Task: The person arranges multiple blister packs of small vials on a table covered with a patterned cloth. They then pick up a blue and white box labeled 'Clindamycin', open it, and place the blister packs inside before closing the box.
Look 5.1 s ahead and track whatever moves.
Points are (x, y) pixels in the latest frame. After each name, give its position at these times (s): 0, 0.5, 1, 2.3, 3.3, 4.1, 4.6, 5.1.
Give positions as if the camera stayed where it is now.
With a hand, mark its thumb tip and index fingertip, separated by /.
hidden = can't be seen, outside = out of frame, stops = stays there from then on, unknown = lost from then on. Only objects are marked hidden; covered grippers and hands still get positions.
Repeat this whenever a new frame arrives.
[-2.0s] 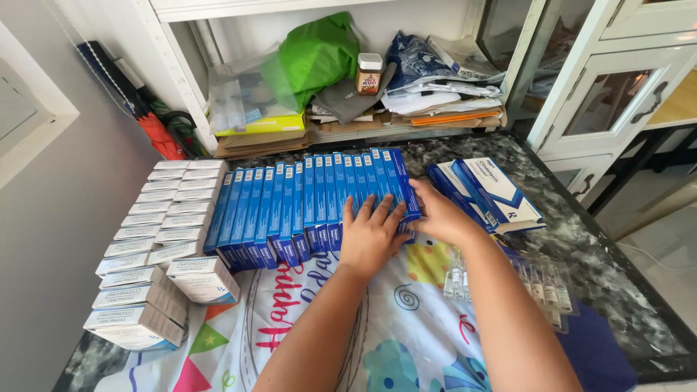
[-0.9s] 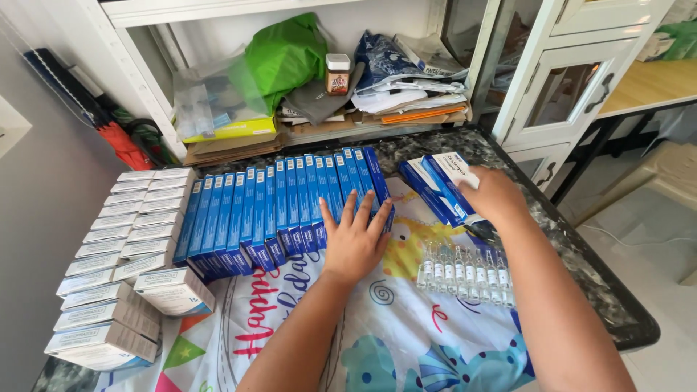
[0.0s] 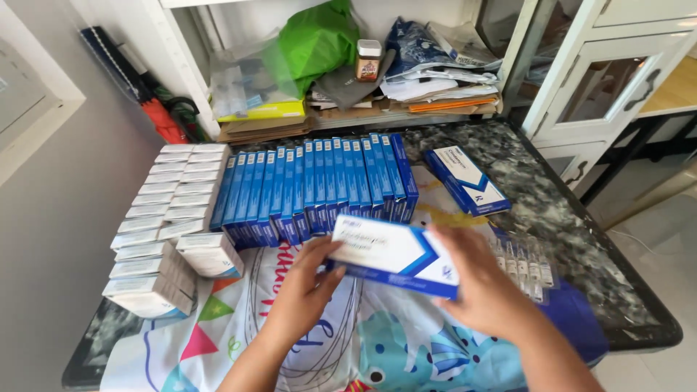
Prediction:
blue and white Clindamycin box: (394, 256) (356, 280) (350, 279) stops
clear blister pack of glass vials: (510, 261) (510, 261) (495, 255) (346, 248) (353, 232) (360, 215) stops
left hand: (342, 271)/(339, 244) (331, 299)/(318, 258) (450, 250)/(437, 244) (322, 274)/(333, 243) (336, 238)/(335, 225) (338, 242)/(339, 215) (339, 242)/(335, 212) (329, 234)/(340, 217)
right hand: (435, 298)/(433, 223) (404, 317)/(383, 262) (538, 254)/(563, 240) (380, 255)/(392, 220) (398, 227)/(396, 216) (417, 203)/(405, 201) (410, 209)/(399, 204) (406, 212)/(399, 205)

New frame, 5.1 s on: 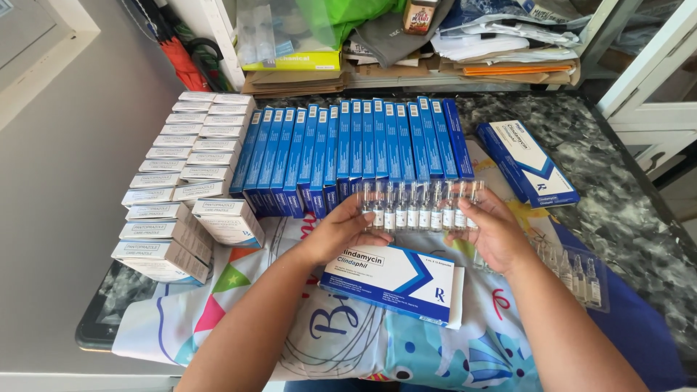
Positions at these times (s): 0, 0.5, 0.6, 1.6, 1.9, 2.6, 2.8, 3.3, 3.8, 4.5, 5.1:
clear blister pack of glass vials: (419, 207) (418, 207) (418, 208) (407, 208) (408, 208) (404, 209) (405, 210) (403, 209) (403, 208) (408, 209) (414, 208)
left hand: (369, 215)/(383, 196) (381, 222)/(379, 190) (380, 222)/(380, 190) (394, 228)/(364, 180) (388, 225)/(365, 183) (390, 226)/(357, 182) (389, 225)/(358, 181) (394, 225)/(346, 178) (393, 225)/(348, 179) (393, 227)/(356, 180) (399, 235)/(362, 183)
right hand: (464, 201)/(455, 190) (459, 205)/(451, 193) (460, 207)/(453, 193) (460, 211)/(443, 189) (461, 211)/(444, 189) (443, 231)/(439, 193) (446, 230)/(441, 193) (445, 231)/(438, 193) (446, 233)/(438, 194) (440, 231)/(442, 189) (433, 234)/(459, 173)

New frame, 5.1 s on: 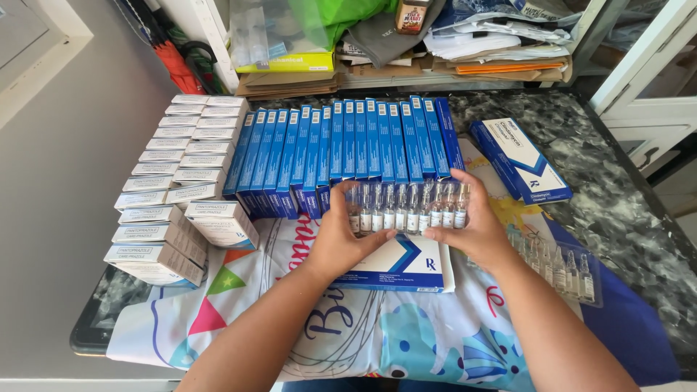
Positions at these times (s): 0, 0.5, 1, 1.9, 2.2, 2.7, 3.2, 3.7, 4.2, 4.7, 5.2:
left hand: (393, 234)/(355, 183) (392, 236)/(356, 183) (387, 228)/(352, 181) (384, 226)/(349, 180) (389, 239)/(362, 185) (389, 237)/(362, 185) (390, 239)/(367, 185) (388, 245)/(371, 188) (388, 245)/(371, 187) (383, 226)/(356, 183) (375, 221)/(365, 188)
right hand: (427, 233)/(451, 171) (429, 230)/(456, 166) (435, 232)/(448, 167) (435, 233)/(442, 172) (427, 224)/(459, 169) (422, 223)/(467, 164) (414, 223)/(482, 167) (407, 226)/(492, 161) (402, 230)/(484, 162) (426, 212)/(476, 163) (431, 211)/(465, 166)

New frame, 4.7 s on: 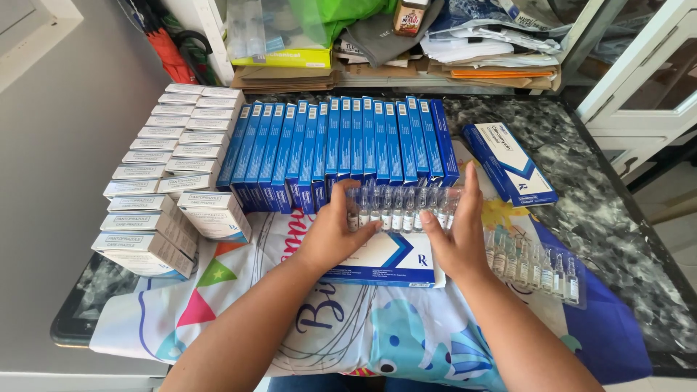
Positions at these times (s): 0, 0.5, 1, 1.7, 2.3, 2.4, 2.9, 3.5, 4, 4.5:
clear blister pack of glass vials: (403, 208) (403, 211) (404, 211) (397, 209) (392, 216) stops
left hand: (379, 226)/(354, 182) (372, 221)/(363, 187) (369, 220)/(362, 188) (357, 204)/(360, 185) (360, 215)/(360, 199) (363, 216)/(364, 202) (356, 222)/(360, 196) (352, 228)/(360, 188) (351, 225)/(361, 197) (350, 231)/(359, 200)
right hand: (423, 213)/(473, 166) (428, 212)/(462, 169) (430, 209)/(459, 169) (440, 202)/(451, 172) (430, 211)/(426, 196) (427, 214)/(426, 198) (427, 219)/(427, 197) (422, 226)/(426, 183) stops

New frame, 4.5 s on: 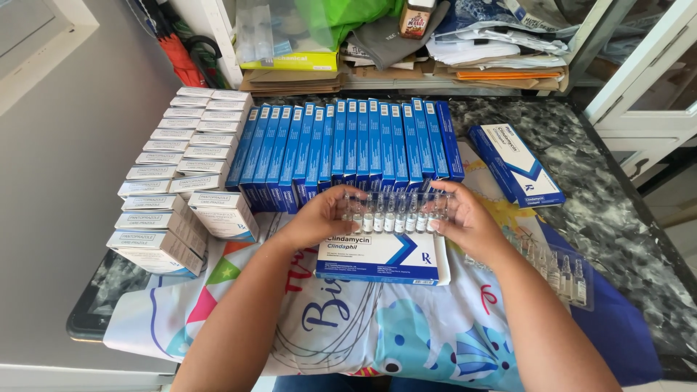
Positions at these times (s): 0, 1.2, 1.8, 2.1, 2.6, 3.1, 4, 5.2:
left hand: (357, 229)/(367, 198) (355, 213)/(361, 197) (357, 226)/(362, 196) (370, 232)/(362, 188) (378, 233)/(361, 188) (377, 228)/(359, 187) (377, 230)/(344, 174) (387, 226)/(398, 203)
right hand: (431, 224)/(431, 186) (443, 203)/(431, 191) (444, 203)/(432, 191) (444, 202)/(433, 190) (445, 204)/(434, 191) (445, 204)/(433, 191) (439, 215)/(431, 193) (430, 221)/(431, 200)

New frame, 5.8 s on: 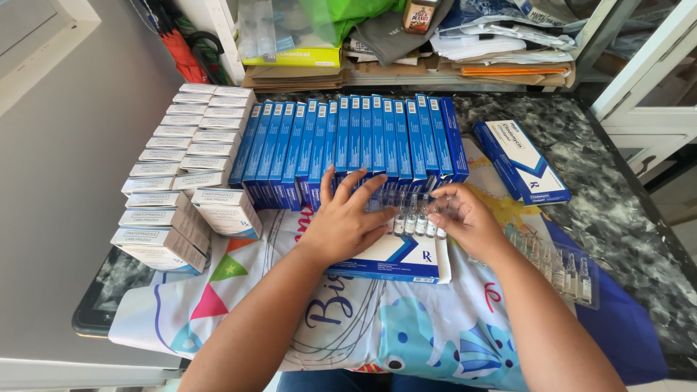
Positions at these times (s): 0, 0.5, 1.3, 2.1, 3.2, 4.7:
left hand: (385, 230)/(394, 213) (386, 233)/(395, 218) (400, 251)/(415, 219) (398, 260)/(410, 228) (408, 272)/(421, 228) (404, 273)/(416, 230)
right hand: (432, 217)/(433, 198) (432, 217)/(433, 197) (431, 217)/(432, 197) (432, 216)/(431, 196) (441, 204)/(431, 198) (422, 227)/(431, 197)

